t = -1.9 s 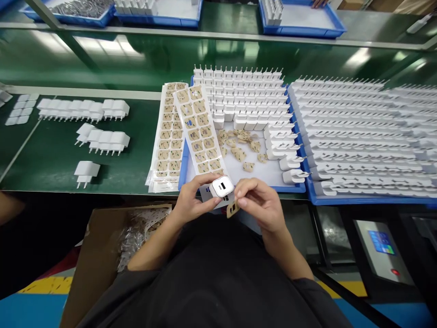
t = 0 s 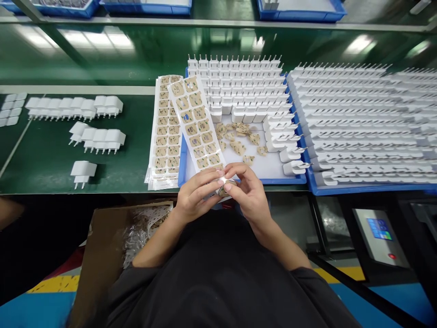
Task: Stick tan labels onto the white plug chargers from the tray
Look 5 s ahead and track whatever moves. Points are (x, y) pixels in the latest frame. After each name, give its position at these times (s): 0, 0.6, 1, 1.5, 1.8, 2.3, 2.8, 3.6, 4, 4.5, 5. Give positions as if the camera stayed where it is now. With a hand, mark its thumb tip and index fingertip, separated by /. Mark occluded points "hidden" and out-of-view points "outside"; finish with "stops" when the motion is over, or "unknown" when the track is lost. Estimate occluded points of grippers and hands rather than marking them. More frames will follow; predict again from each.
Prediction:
sheet of tan labels: (197, 130) (197, 130) (197, 130) (197, 139) (204, 150) (207, 148) (216, 154) (209, 144) stops
white plug charger: (224, 185) (218, 189) (130, 172) (106, 171) (89, 170) (89, 170) (89, 170) (89, 170) hidden hidden hidden
white plug charger: hidden hidden hidden hidden hidden hidden hidden (231, 165) (228, 174) (227, 179) (227, 182)
tan label: (224, 190) (222, 190) (243, 155) hidden hidden hidden hidden hidden hidden hidden hidden
tan label: hidden hidden hidden hidden hidden hidden (239, 181) (237, 201) (220, 202) (234, 184) (232, 184)
left hand: (224, 193)/(226, 184) (220, 198)/(219, 179) (142, 168)/(135, 159) (124, 164)/(115, 153) (213, 187)/(216, 173) (215, 188)/(219, 173) (237, 124)/(238, 106) (228, 167)/(222, 154) (227, 184)/(230, 162) (225, 189)/(229, 169) (227, 190)/(231, 171)
right hand: (225, 184)/(227, 180) (226, 191)/(225, 192) (246, 150)/(243, 149) (223, 185)/(215, 182) (231, 194)/(222, 189) (225, 182)/(221, 183) (252, 184)/(248, 183) (246, 200)/(243, 199) (231, 198)/(229, 198) (244, 179)/(243, 179) (240, 178)/(240, 177)

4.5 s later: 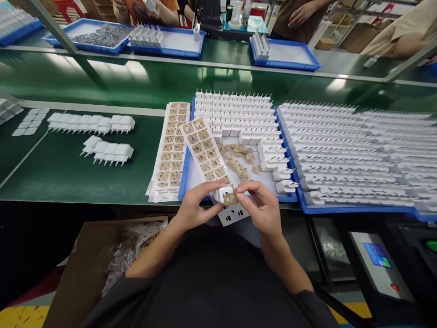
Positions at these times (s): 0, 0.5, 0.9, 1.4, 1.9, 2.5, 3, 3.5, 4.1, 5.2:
white plug charger: (224, 194) (224, 196) (224, 195) (224, 196) (228, 197) (234, 198) (239, 206) (239, 203) (230, 201) hidden
left hand: (222, 203)/(226, 185) (223, 204)/(228, 186) (223, 205)/(227, 186) (222, 205)/(228, 187) (220, 202)/(223, 187) (223, 200)/(224, 190) (224, 199)/(228, 193) (229, 202)/(232, 196) (227, 203)/(226, 194) (146, 174)/(136, 162)
right hand: (239, 195)/(238, 194) (236, 193)/(236, 192) (237, 192)/(237, 192) (232, 193)/(233, 191) (235, 191)/(236, 184) (232, 200)/(231, 187) (239, 195)/(235, 191) (236, 198)/(234, 192) (236, 196)/(231, 185) (229, 199)/(230, 185)

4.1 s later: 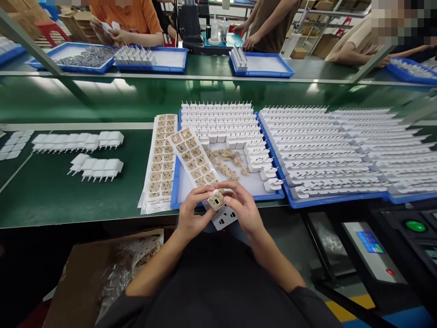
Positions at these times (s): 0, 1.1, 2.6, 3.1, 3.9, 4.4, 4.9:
sheet of tan labels: (198, 168) (200, 175) (198, 181) (186, 171) stops
white plug charger: (214, 200) hidden (104, 195) stops
white plug charger: hidden hidden hidden (210, 183) (214, 197) stops
tan label: hidden hidden (218, 199) (214, 211) (218, 198) (216, 198) (214, 196)
left hand: (217, 206)/(214, 196) (136, 186)/(125, 175) (205, 144)/(207, 137) (208, 188)/(205, 170) (219, 204)/(220, 188) (219, 203)/(220, 188) (215, 202)/(218, 187)
right hand: (223, 197)/(218, 187) (220, 201)/(220, 188) (226, 195)/(223, 196) (223, 204)/(223, 204) (225, 192)/(225, 191) (224, 192)/(223, 191) (218, 193)/(221, 191)

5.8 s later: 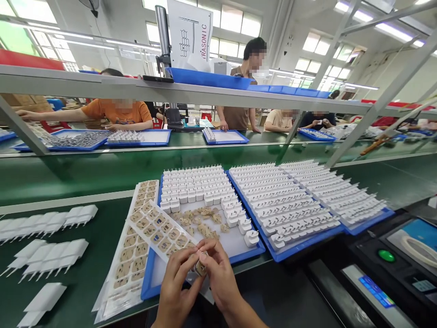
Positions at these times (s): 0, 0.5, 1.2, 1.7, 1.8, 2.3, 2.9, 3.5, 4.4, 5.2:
sheet of tan labels: (169, 239) (169, 239) (169, 239) (169, 239) (169, 239) (169, 239) (169, 239) (172, 255) (166, 255) (163, 246)
white plug charger: (199, 266) (197, 263) (178, 266) (180, 265) (180, 266) (177, 264) (60, 295) (40, 310) stops
tan label: (201, 267) (201, 263) (186, 264) (187, 264) (187, 265) (183, 261) hidden hidden hidden hidden
left hand: (197, 266)/(202, 254) (197, 266)/(199, 253) (188, 265)/(183, 254) (188, 265)/(184, 255) (187, 265)/(184, 253) (184, 264)/(183, 248) (77, 286)/(67, 274) (180, 272)/(185, 258) (179, 279)/(185, 265) (174, 208)/(175, 197)
right hand: (201, 256)/(202, 252) (204, 249)/(201, 252) (191, 256)/(189, 253) (194, 256)/(191, 253) (194, 254)/(190, 252) (193, 259)/(187, 262) (201, 240)/(197, 234) (200, 268)/(196, 262) (192, 271)/(189, 268) (201, 253)/(199, 255)

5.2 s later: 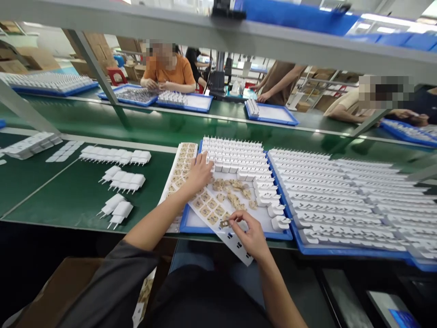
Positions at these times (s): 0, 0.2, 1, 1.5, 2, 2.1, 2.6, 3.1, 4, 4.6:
white plug charger: (208, 167) (211, 166) (226, 216) (221, 217) (220, 217) (220, 217) (219, 216) (219, 216) (220, 214) (135, 207)
tan label: (225, 223) (228, 219) (224, 244) (226, 220) (224, 218) (223, 218) (221, 217) (221, 219) (224, 224) hidden
left hand: (211, 174)/(213, 164) (212, 175)/(215, 169) (226, 227)/(228, 207) (222, 226)/(227, 210) (223, 226)/(227, 210) (222, 225)/(227, 210) (221, 224)/(227, 211) (222, 222)/(225, 211) (220, 223)/(221, 207) (141, 208)/(139, 197)
right hand: (232, 219)/(230, 220) (236, 220)/(234, 221) (231, 237)/(231, 238) (233, 215)/(233, 215) (230, 214)/(230, 214) (230, 215)/(230, 214) (226, 214)/(227, 212) (225, 213)/(226, 212) (233, 218)/(230, 219) (238, 211)/(235, 205)

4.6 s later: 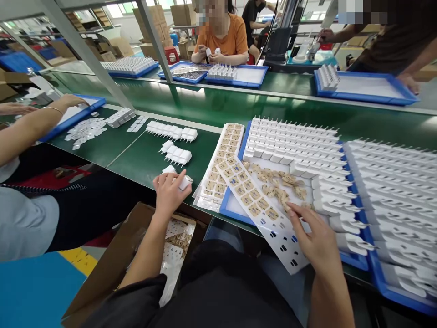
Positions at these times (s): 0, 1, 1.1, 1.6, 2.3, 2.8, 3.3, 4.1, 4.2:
sheet of tan labels: (257, 206) (254, 200) (255, 199) (263, 195) stops
white plug charger: hidden (253, 156) (253, 156) (253, 156) (261, 200) (264, 216) (264, 222) stops
tan label: hidden hidden hidden (282, 226) (274, 239) (266, 253) (273, 227) (270, 225) (269, 225)
left hand: (188, 182)/(187, 172) (267, 236)/(271, 220) (267, 235)/(271, 219) (258, 177)/(257, 164) (261, 204)/(256, 187) (264, 228)/(263, 206) (259, 232)/(264, 213) stops
right hand: (291, 213)/(286, 205) (279, 229)/(274, 223) (279, 227)/(275, 225) (291, 223)/(285, 222) (283, 234)/(282, 235) (276, 247)/(274, 247) (282, 223)/(284, 223) (278, 223)/(281, 221) (276, 223)/(280, 222)

